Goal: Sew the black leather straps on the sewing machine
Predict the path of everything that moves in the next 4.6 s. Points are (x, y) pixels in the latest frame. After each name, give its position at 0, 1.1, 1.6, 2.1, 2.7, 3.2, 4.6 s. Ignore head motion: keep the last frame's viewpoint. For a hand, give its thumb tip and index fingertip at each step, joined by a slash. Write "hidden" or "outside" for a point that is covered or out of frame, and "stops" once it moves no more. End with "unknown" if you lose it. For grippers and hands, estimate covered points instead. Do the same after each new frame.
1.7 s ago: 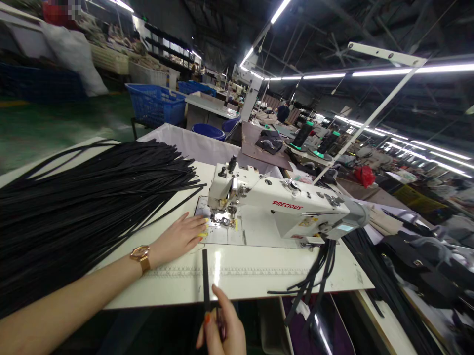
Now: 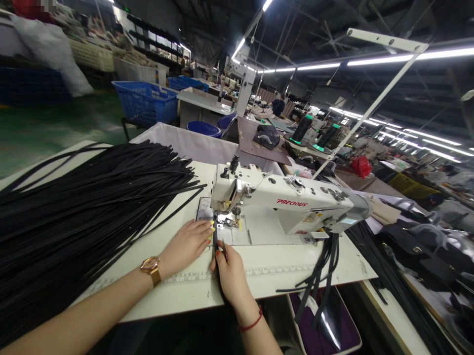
small metal thread snips: (224, 249) (228, 243) (225, 222) (222, 222) (223, 225) (224, 222) (233, 236)
left hand: (209, 240)/(216, 232) (209, 239)/(217, 231) (208, 237)/(215, 229) (207, 237)/(215, 230) (206, 238)/(213, 229) (206, 237)/(212, 229) (185, 216)/(189, 217)
right hand: (219, 252)/(210, 254) (224, 242)/(224, 240) (223, 221)/(223, 220) (221, 220)/(220, 220) (218, 225)/(220, 222) (219, 221)/(219, 217) (227, 233)/(225, 227)

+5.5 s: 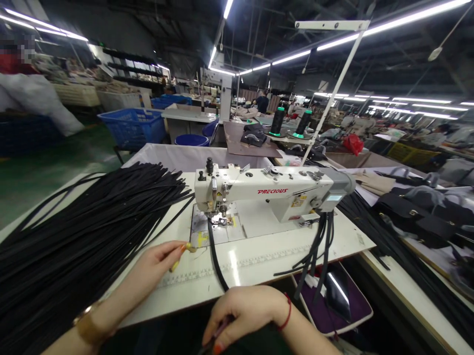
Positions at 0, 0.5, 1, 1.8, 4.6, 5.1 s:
small metal thread snips: (218, 332) (219, 265) (219, 223) (215, 224) hidden outside
right hand: outside/(200, 350) (210, 224)/(207, 220) (214, 222)/(207, 219) (215, 223)/(208, 219) unknown

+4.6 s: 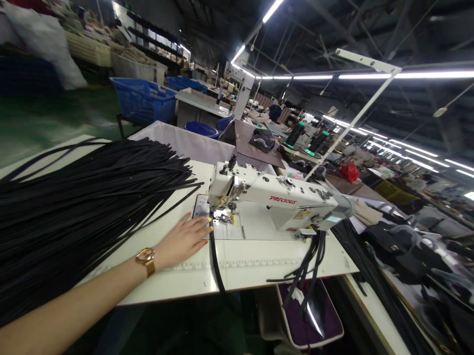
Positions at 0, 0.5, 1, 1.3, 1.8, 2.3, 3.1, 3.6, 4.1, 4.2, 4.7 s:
black leather strap: (214, 254) (225, 243) (226, 267) (226, 269) (221, 272) (215, 256) stops
small metal thread snips: hidden outside outside outside (264, 343) (245, 345) hidden hidden (234, 256) (217, 233) (207, 217)
left hand: (207, 240)/(214, 230) (237, 308)/(243, 303) (241, 322)/(233, 329) (251, 336)/(245, 340) (241, 336)/(239, 339) (210, 319)/(213, 318) (205, 299)/(206, 300) (200, 224)/(194, 227) unknown

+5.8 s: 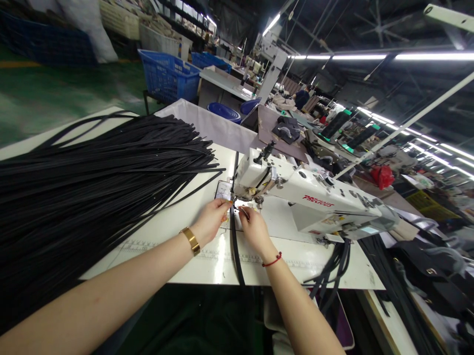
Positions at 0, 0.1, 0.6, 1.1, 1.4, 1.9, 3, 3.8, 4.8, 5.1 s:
small metal thread snips: (245, 214) (243, 213) (252, 225) (253, 222) (255, 220) (247, 206) (262, 238) (244, 218) (252, 215) (251, 215)
left hand: (235, 204)/(232, 207) (234, 205)/(231, 208) (237, 202)/(233, 205) (238, 200)/(232, 203) (239, 199)/(232, 203) (241, 198)/(234, 203) (239, 233)/(240, 233) (237, 243)/(233, 245) (230, 203)/(229, 205) (229, 203)/(228, 204)
right hand: (241, 212)/(236, 208) (240, 214)/(235, 210) (244, 223)/(241, 216) (244, 223)/(241, 217) (248, 217)/(242, 216) (239, 202)/(239, 203) (247, 234)/(244, 236) (241, 218)/(234, 209) (249, 212)/(244, 206) (248, 213)/(242, 207)

